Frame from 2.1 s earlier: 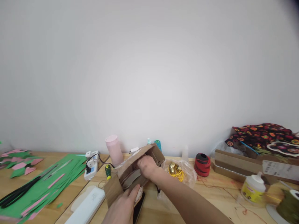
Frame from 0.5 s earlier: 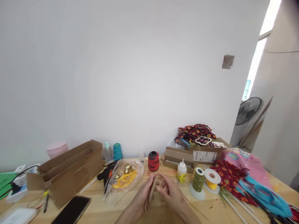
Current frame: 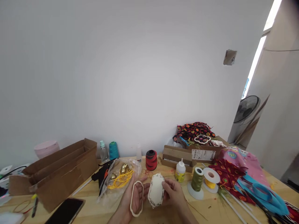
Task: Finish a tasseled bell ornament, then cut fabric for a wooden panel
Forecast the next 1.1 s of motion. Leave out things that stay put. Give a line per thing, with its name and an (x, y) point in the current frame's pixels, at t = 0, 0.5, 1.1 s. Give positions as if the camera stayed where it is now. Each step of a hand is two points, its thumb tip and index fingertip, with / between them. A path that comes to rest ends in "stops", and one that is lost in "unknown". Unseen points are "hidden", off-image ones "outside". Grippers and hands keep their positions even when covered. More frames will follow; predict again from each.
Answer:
thin wooden outline frame: (137, 198) (143, 206) (152, 220)
left hand: (140, 174)/(149, 176) (150, 184)/(153, 185) (161, 198)/(162, 190)

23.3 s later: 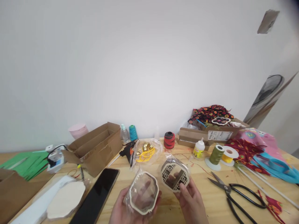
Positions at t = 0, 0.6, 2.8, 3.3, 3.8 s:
bagged stack of wooden lattice panels: (175, 175) (171, 187) (166, 184) (169, 182) (169, 182)
bagged stack of plain wooden panels: (66, 199) (66, 199) hidden hidden (172, 197)
left hand: (140, 187)/(150, 182) (129, 202)/(133, 177) unknown
right hand: (181, 183)/(181, 171) (177, 197)/(179, 186) (176, 187)/(176, 176) (172, 201)/(169, 177) (176, 205)/(180, 188)

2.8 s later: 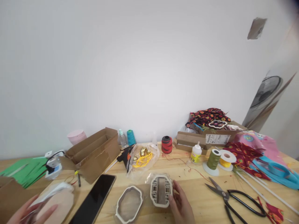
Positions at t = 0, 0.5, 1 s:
right hand: (172, 194)/(172, 182) (166, 208)/(165, 183) (169, 212)/(174, 194)

